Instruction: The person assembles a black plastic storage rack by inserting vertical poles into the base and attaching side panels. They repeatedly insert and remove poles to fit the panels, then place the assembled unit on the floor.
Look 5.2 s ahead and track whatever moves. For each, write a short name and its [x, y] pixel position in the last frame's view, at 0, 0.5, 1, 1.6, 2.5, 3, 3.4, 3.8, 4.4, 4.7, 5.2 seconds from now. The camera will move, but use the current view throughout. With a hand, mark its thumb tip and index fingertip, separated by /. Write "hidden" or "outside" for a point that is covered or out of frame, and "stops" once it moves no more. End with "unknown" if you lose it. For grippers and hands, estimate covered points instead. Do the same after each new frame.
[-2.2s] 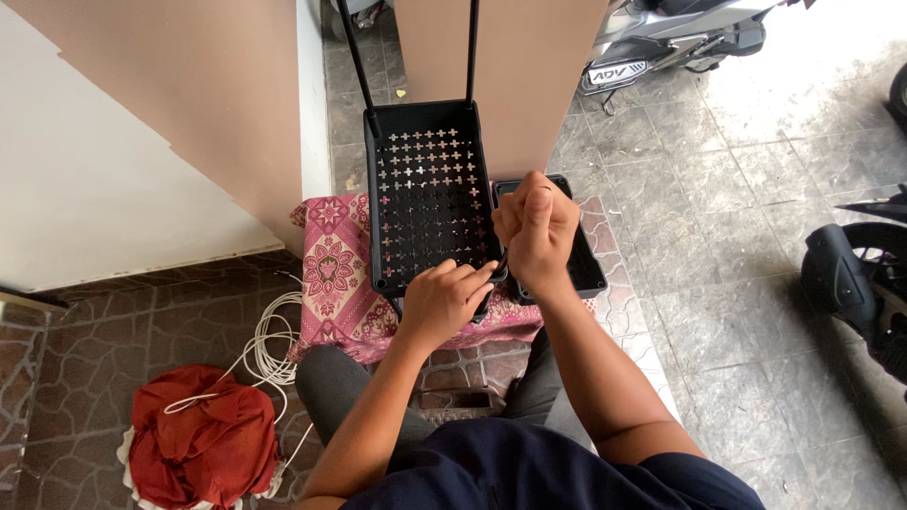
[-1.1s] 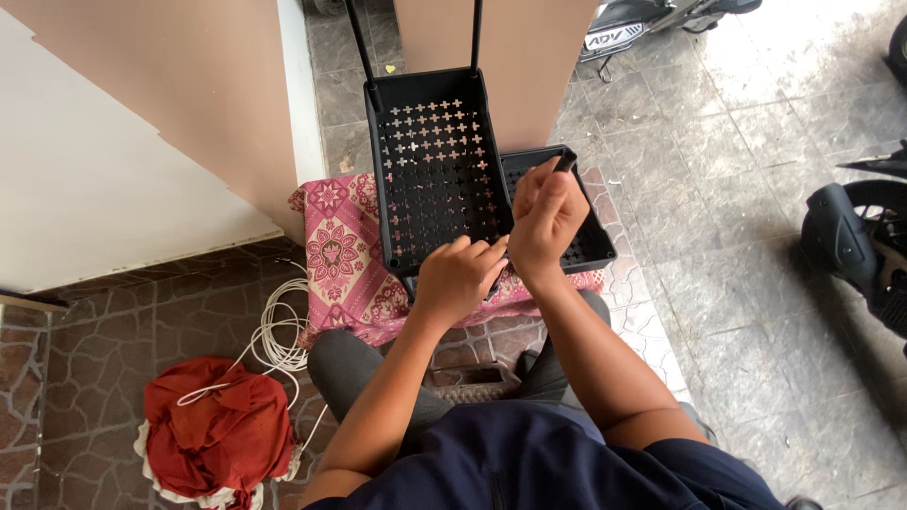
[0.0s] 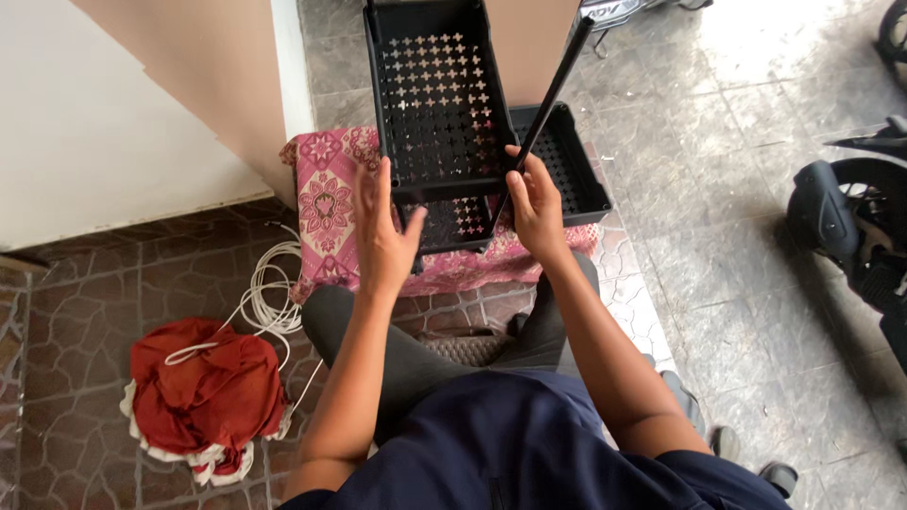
black plastic wheeled rack: [442, 113] [429, 137] [429, 137] [429, 137] [429, 137] [429, 137] [429, 137] [429, 137] [429, 137] [429, 137] [435, 161]
black rack pole: [553, 93] [544, 135] stops
black rack pole: hidden hidden hidden [528, 219] [547, 244] [543, 270] [519, 293] [491, 305] [443, 268] [451, 285] [459, 268]
left hand: [424, 205]/[381, 158] [412, 220]/[370, 192] [502, 285]/[499, 249] [535, 210]/[541, 190] [555, 204]/[551, 171] [553, 279]/[566, 252] [498, 320]/[500, 275] [466, 296]/[458, 273] [422, 247]/[379, 209] [403, 233]/[377, 203] [420, 247]/[401, 227]
right hand: [511, 174]/[510, 150] [502, 202]/[534, 160] [528, 237]/[554, 206] [522, 222]/[531, 216] [544, 294]/[546, 285] [523, 294]/[518, 286] [508, 305]/[511, 289] [520, 322]/[518, 311] [475, 320]/[479, 311] [486, 331]/[489, 321] [486, 282]/[473, 260]

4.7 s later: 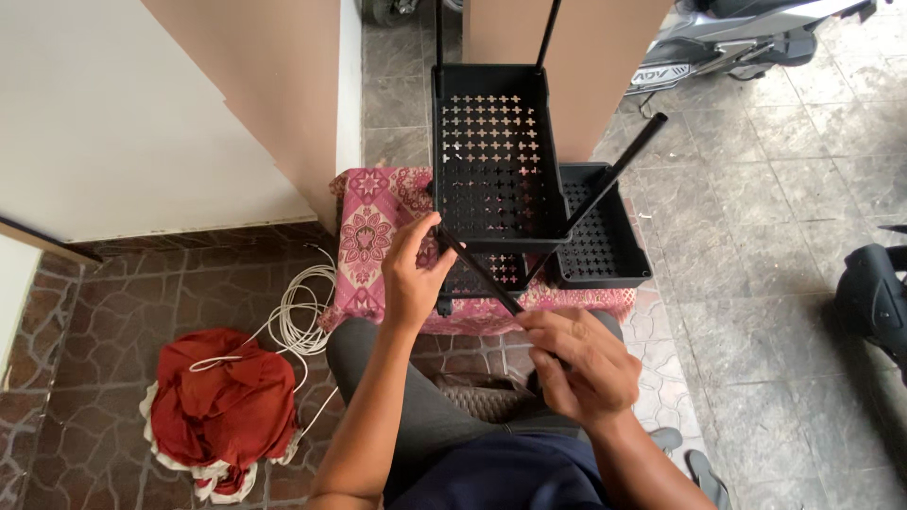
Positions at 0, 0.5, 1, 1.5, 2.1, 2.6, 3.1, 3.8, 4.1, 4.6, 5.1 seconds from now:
black plastic wheeled rack: [495, 167] [500, 175] [507, 176] [507, 181] [505, 178] [504, 178] [500, 179] [504, 183] [504, 181] stops
black rack pole: [499, 293] [508, 278] [478, 190] [469, 198] [474, 203] [475, 208] [476, 227] [487, 230] [480, 232] [468, 234] [458, 233]
left hand: [453, 243]/[433, 212] [466, 259]/[452, 238] [474, 264]/[455, 245] [476, 272]/[456, 254] [476, 277]/[457, 256] [476, 282]/[457, 262] [477, 293]/[458, 270] [481, 298]/[465, 275] [482, 300]/[468, 277] [475, 294]/[460, 272] [473, 295]/[461, 269]
right hand: [534, 336]/[539, 325] [543, 286]/[533, 264] [486, 173]/[462, 145] [482, 177]/[454, 195] [485, 177]/[441, 209] [495, 167]/[482, 218] [485, 205]/[465, 232] [503, 200]/[499, 241] [496, 216]/[472, 244] [471, 211]/[447, 222] [474, 216]/[464, 250]

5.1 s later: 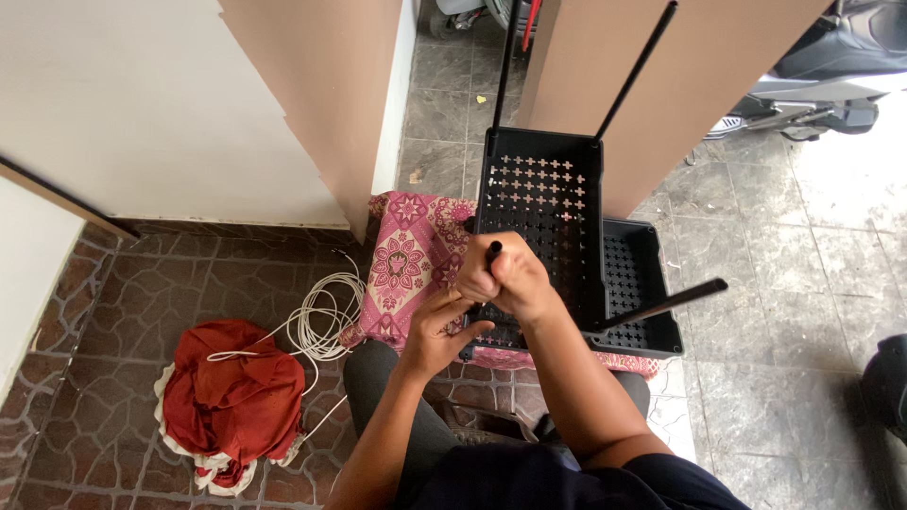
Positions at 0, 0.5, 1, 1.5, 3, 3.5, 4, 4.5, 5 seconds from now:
black rack pole: [488, 265] [494, 269] [500, 271] [489, 277] [494, 269] [513, 254] [503, 268] [503, 256] [500, 255]
left hand: [492, 327]/[484, 297] [488, 323]/[481, 296] [498, 316]/[487, 301] [493, 301]/[478, 286] [486, 306]/[486, 297] [500, 297]/[492, 294] [493, 303]/[488, 295] [502, 294]/[498, 285] [487, 287]/[480, 276]
right hand: [511, 261]/[492, 289] [495, 265]/[475, 271] [527, 247]/[507, 281] [505, 247]/[479, 258] [507, 257]/[481, 269] [544, 243]/[523, 283] [514, 253]/[489, 268] [531, 237]/[511, 265] [508, 234]/[487, 250]

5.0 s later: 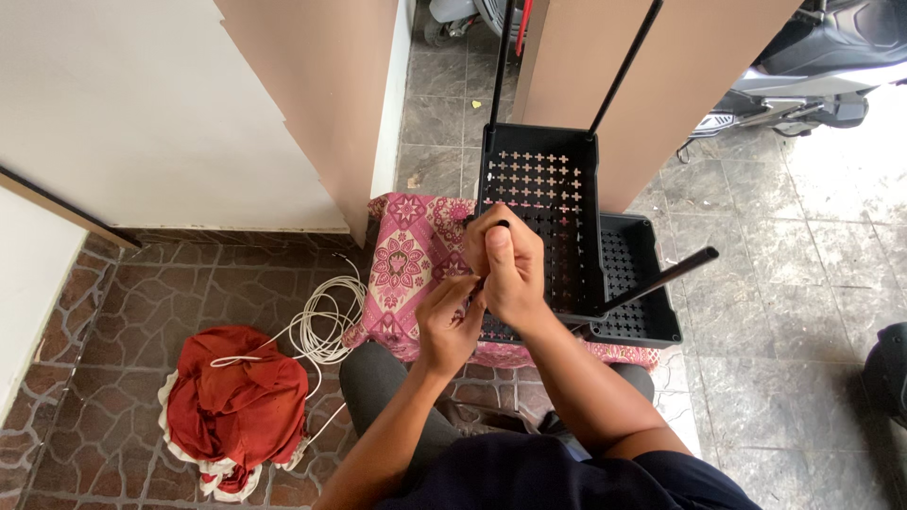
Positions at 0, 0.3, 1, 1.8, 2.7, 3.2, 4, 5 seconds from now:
black plastic wheeled rack: [540, 215] [537, 215] [538, 212] [537, 214] [528, 217] [476, 234] [367, 300] [373, 299]
black rack pole: [656, 282] [656, 282] [656, 282] [656, 282] [649, 260] [645, 214] [553, 310] [524, 332]
black rack pole: [493, 255] [490, 247] [487, 249] [485, 252] [473, 211] [431, 139] [508, 196] [502, 228]
left hand: [483, 288]/[476, 277] [487, 285]/[482, 276] [491, 283]/[480, 270] [485, 285]/[487, 270] [467, 303]/[472, 299] [394, 286]/[388, 266] [369, 249]/[383, 224] [456, 266]/[431, 219]
right hand: [499, 231]/[480, 249] [504, 233]/[484, 255] [489, 237]/[467, 230] [483, 253]/[484, 226] [571, 296]/[601, 260] [527, 307]/[540, 264] [457, 346]/[463, 338] [462, 336]/[446, 354]

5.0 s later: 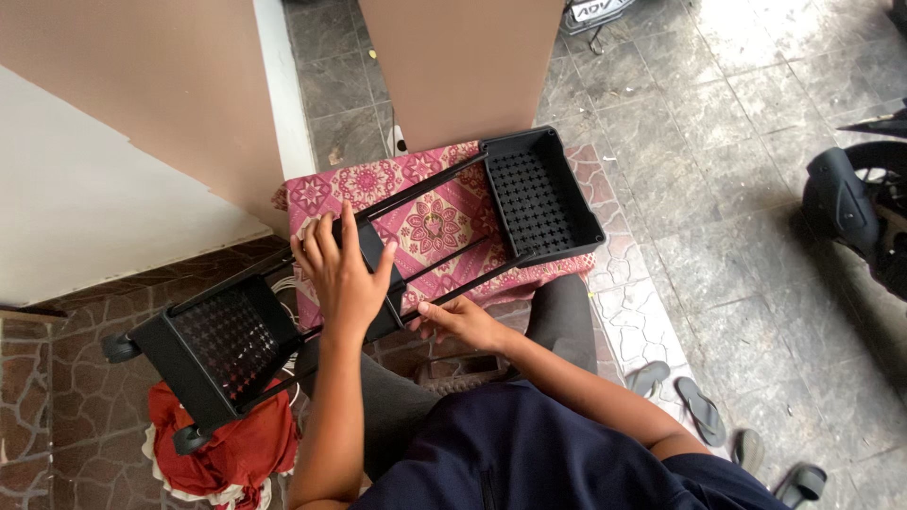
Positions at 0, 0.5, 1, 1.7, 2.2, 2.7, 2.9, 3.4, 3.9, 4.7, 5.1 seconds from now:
black plastic wheeled rack: [315, 300] [308, 299] [305, 296] [306, 292] [309, 296] [292, 315] [265, 333] [240, 346] [244, 346] [251, 414] [262, 447]
black rack pole: [468, 288] [455, 284] [451, 283] [453, 284] [439, 297] [430, 336] [417, 337] [388, 330] [398, 331] [415, 376] [426, 354]
black rack pole: [422, 187] [413, 184] [409, 183] [411, 186] [394, 194] [384, 225] [361, 222] [320, 230] [339, 229] [320, 290] [287, 301]
black perforated basket tray: [540, 195] [540, 195] [530, 189] [532, 173] [560, 164] [619, 183] [637, 182] [647, 179] [668, 192] [554, 160] [461, 205]
left hand: [388, 241]/[345, 201] [359, 240]/[339, 205] [364, 236]/[339, 205] [358, 251]/[342, 209] [345, 243]/[321, 205] [317, 262]/[303, 233] [290, 264]/[272, 246] [260, 275]/[235, 263] [282, 271]/[253, 264] [266, 352]/[221, 338] [256, 396]/[209, 381]
right hand: [422, 308]/[414, 329] [524, 276]/[528, 247] [520, 266]/[525, 254] [526, 255]/[526, 242] [551, 230]/[560, 225] [556, 226]/[560, 229] [557, 225]/[560, 228] [542, 227]/[550, 230] [538, 238]/[547, 241] [518, 211]/[529, 220] [490, 169]/[487, 178]

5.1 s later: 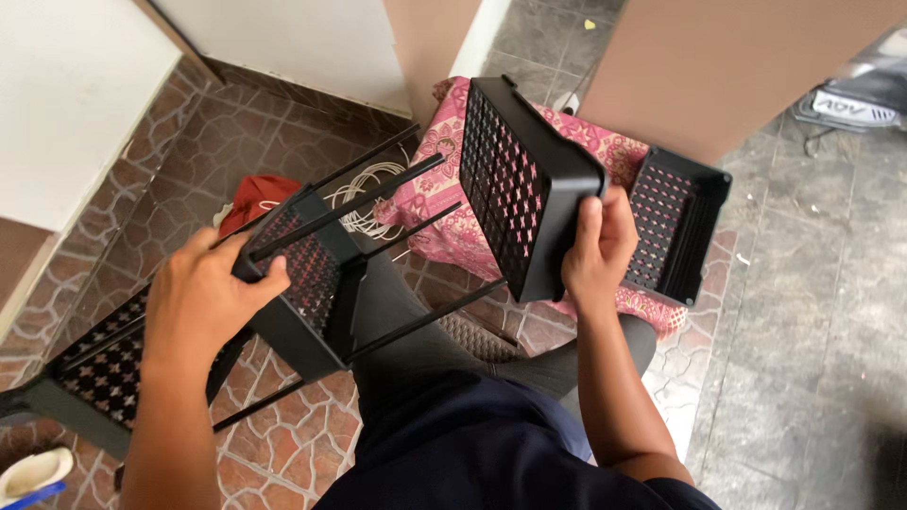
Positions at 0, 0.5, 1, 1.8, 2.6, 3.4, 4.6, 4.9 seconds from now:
black plastic wheeled rack: [262, 305] [261, 313] [262, 307] [279, 285] [297, 285] [290, 281] [296, 267] [298, 265]
black rack pole: [350, 205] [364, 214] [374, 217] [386, 210] [396, 224] [415, 201] [405, 215] [406, 214]
black perforated basket tray: [524, 187] [506, 215] [501, 214] [495, 205] [496, 218] [504, 213] stops
left hand: [282, 263]/[257, 229] [293, 262]/[261, 236] [305, 260]/[274, 237] [319, 251]/[289, 231] [336, 259]/[307, 234] [363, 226]/[348, 196] [466, 208]/[461, 191] [464, 207]/[459, 190]
right hand: [588, 198]/[580, 205] [511, 197]/[521, 183] [503, 192]/[512, 175] [492, 203]/[499, 183] [489, 212]/[500, 195] [490, 208]/[509, 187] [481, 208]/[509, 184] [485, 206]/[513, 179]

